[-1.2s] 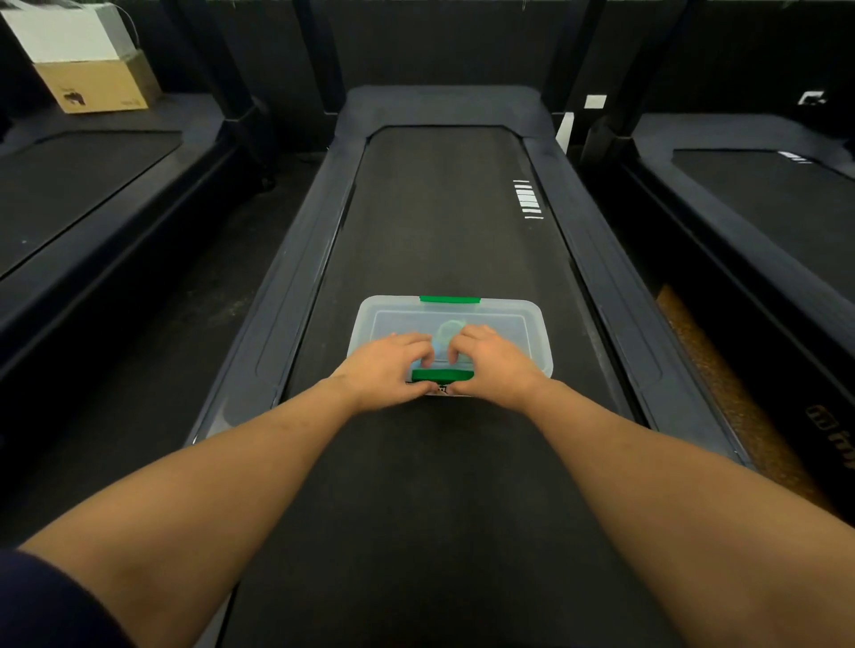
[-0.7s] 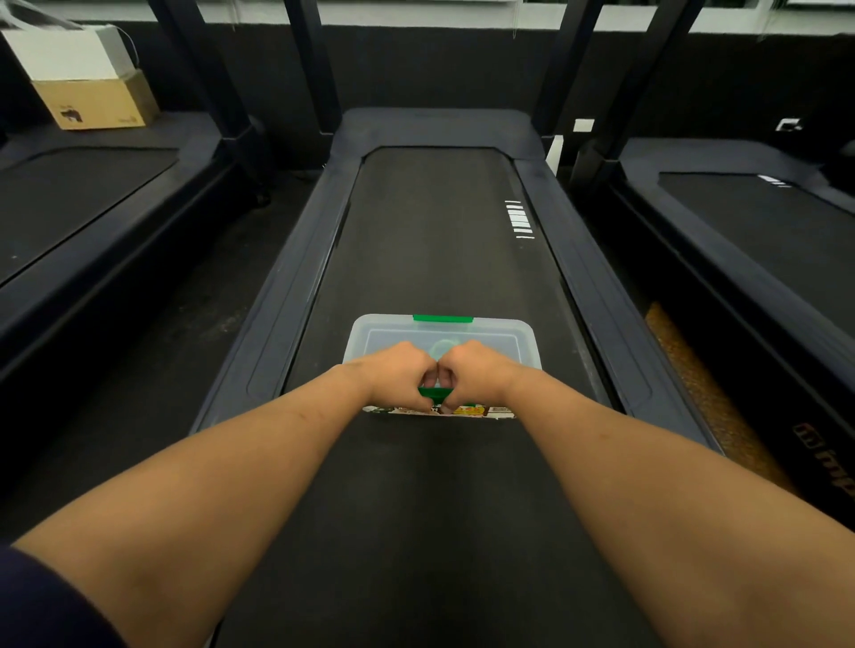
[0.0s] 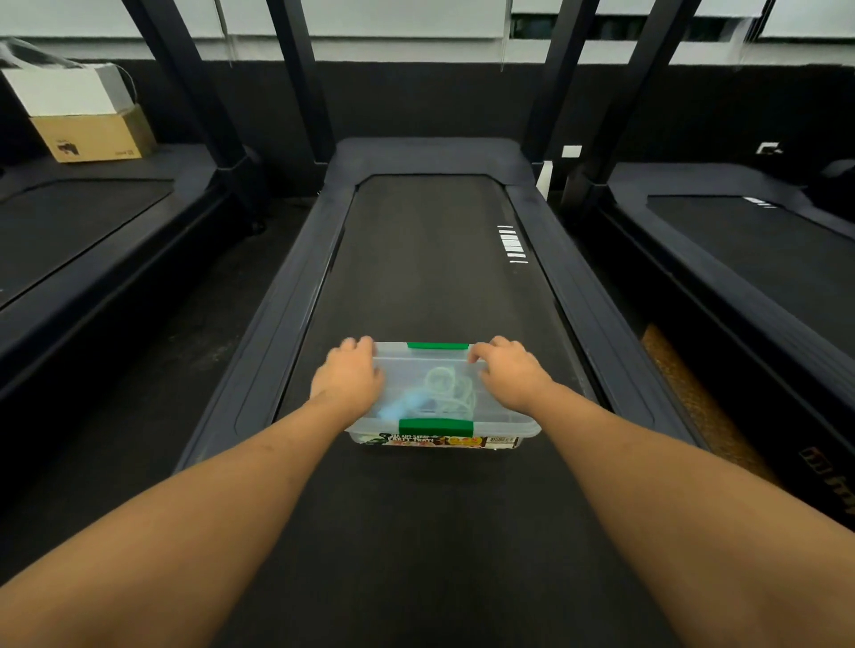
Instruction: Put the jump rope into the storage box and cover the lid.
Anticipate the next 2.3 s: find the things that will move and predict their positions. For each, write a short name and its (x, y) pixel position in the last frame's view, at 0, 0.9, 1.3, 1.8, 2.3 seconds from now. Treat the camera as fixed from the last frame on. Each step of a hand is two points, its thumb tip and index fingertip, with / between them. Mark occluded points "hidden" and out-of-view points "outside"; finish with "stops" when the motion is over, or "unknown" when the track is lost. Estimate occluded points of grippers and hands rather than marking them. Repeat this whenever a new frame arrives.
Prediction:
clear lidded storage box with green latches and jump rope inside: (440, 394) (427, 431) (422, 437) (386, 426) (340, 430)
left hand: (377, 366)/(372, 357) (400, 336)/(422, 327) (421, 337)/(432, 331) (381, 359)/(387, 344) (323, 376)/(325, 346)
right hand: (487, 364)/(473, 358) (469, 425)/(493, 459) (464, 436)/(483, 469) (420, 425)/(425, 441) (368, 418)/(388, 417)

